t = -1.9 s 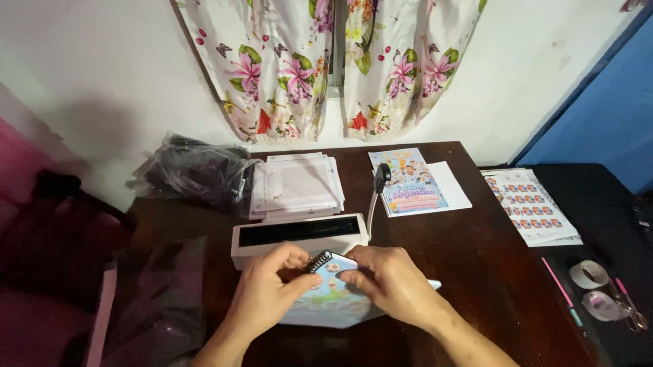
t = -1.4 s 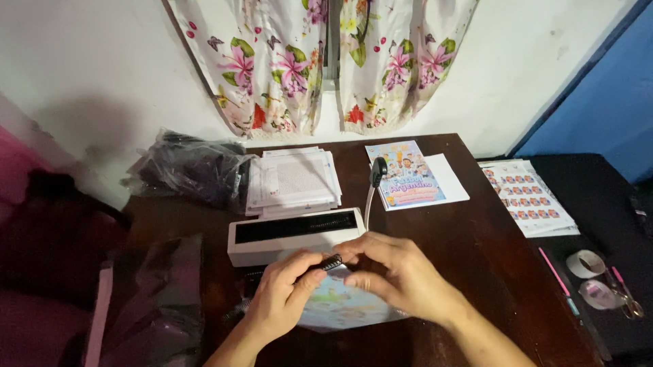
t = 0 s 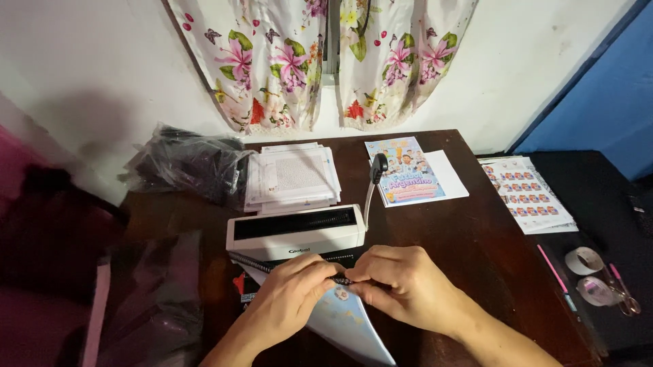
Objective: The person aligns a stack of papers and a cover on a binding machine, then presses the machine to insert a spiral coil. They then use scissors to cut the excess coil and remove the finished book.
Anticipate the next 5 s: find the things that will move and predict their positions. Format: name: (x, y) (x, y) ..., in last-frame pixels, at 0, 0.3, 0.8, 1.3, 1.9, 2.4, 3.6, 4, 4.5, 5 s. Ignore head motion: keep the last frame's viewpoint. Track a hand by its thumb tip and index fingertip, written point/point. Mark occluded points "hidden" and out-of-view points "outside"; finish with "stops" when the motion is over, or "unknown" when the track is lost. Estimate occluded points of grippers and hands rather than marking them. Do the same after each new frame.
spiral-bound book with colorful soccer cover: (332, 316) (331, 318) (333, 322) (331, 321) (334, 303) (335, 309) (339, 300) (371, 255) (483, 248) (363, 291)
left hand: (332, 286)/(334, 274) (332, 287)/(335, 274) (331, 291)/(334, 282) (332, 295)/(336, 281) (329, 283)/(336, 266) (332, 286)/(340, 268) (323, 274)/(327, 256) (302, 205)/(298, 190) (395, 268)/(399, 259) (314, 341)/(310, 328)
right hand: (355, 290)/(352, 278) (357, 294)/(356, 286) (352, 300)/(350, 285) (353, 295)/(351, 290) (346, 295)/(351, 272) (351, 296)/(354, 280) (366, 303)/(374, 244) (389, 314)/(393, 281) (497, 295)/(504, 283) (394, 327)/(395, 295)

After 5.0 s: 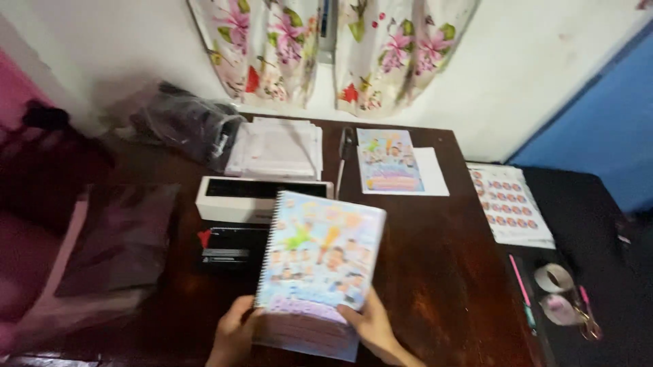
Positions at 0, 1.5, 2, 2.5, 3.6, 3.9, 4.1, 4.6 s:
spiral-bound book with colorful soccer cover: (318, 270) hidden hidden (36, 241) (161, 201) (139, 202) (137, 202) (135, 213)
gold-handled scissors: (586, 318) (410, 267) (406, 276) (335, 359) (222, 317) (201, 304) (197, 300) (175, 290)
right hand: (340, 308)/(348, 279) (427, 292)/(428, 283) (418, 286)/(421, 286) outside (253, 366)/(263, 350) (238, 349)/(247, 338) (237, 345)/(245, 334) (216, 336)/(231, 323)

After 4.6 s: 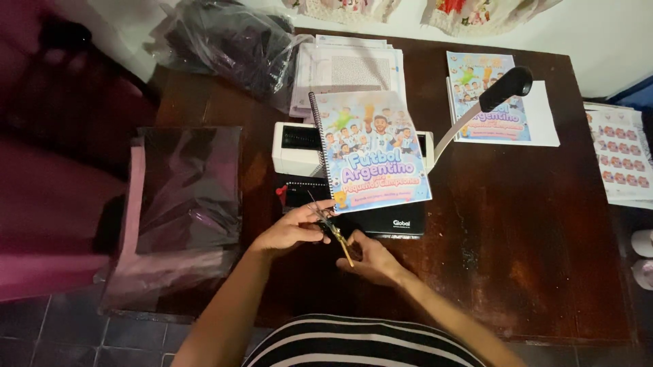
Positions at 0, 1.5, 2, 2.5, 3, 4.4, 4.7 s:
spiral-bound book with colorful soccer cover: (370, 152) (387, 246) stops
gold-handled scissors: (335, 232) (349, 247) (487, 264) (492, 259) (485, 247) hidden hidden
left hand: (320, 237)/(335, 204) (313, 210)/(322, 206) (307, 150)/(311, 150) (300, 143)/(316, 141) (328, 142)/(333, 142) (199, 105)/(202, 95) (236, 104)/(234, 96)
right hand: (340, 264)/(351, 251) (348, 285)/(361, 268) (458, 287)/(473, 292) (465, 279)/(482, 284) (460, 269)/(478, 275) unknown

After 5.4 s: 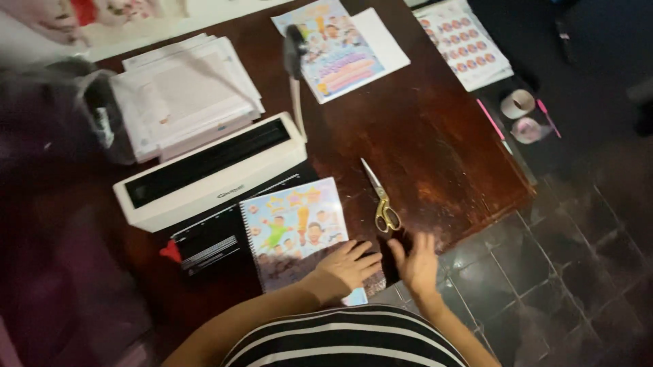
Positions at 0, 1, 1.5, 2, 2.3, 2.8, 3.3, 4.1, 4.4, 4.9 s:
spiral-bound book with colorful soccer cover: (299, 243) (308, 256) (263, 180) (260, 154) (262, 173) (282, 271) (287, 276) (264, 284) (269, 280) (273, 270)
left hand: (362, 284)/(379, 264) (277, 277)/(263, 267) (219, 222)/(212, 208) (224, 244)/(223, 236) (225, 247)/(215, 225) (284, 279)/(282, 269) (291, 302)/(289, 285) (278, 285)/(277, 257) (280, 284)/(279, 259) (261, 258)/(261, 241)
right hand: (396, 237)/(406, 230) (287, 190)/(299, 176) (313, 229)/(312, 212) (302, 177)/(304, 174) (307, 193)/(302, 185) (333, 271)/(338, 239) (313, 307)/(309, 284) (306, 254)/(304, 249) (304, 252)/(303, 252) (292, 257)/(291, 236)

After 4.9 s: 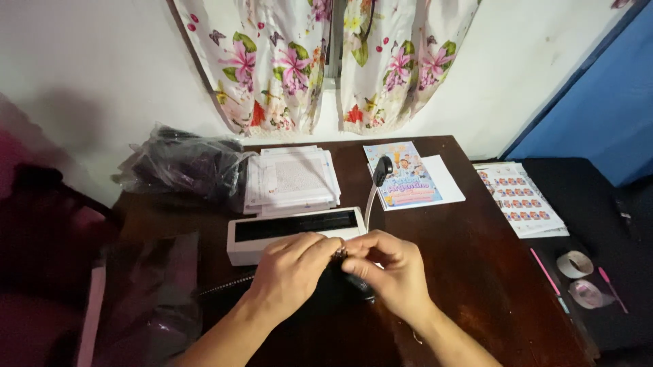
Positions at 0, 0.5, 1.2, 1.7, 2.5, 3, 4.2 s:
spiral-bound book with colorful soccer cover: (321, 298) (323, 293) (322, 291) (327, 292) (325, 292) (300, 264) (321, 251)
left hand: (330, 256)/(335, 241) (323, 248)/(329, 232) (319, 252)/(327, 231) (316, 253)/(325, 232) (314, 253)/(321, 234) (289, 239)/(290, 226) (289, 269)/(287, 262)
right hand: (346, 266)/(349, 252) (334, 257)/(343, 241) (337, 253)/(344, 242) (337, 250)/(340, 247) (333, 249)/(338, 246) (358, 279)/(340, 274) (337, 273)/(338, 263)

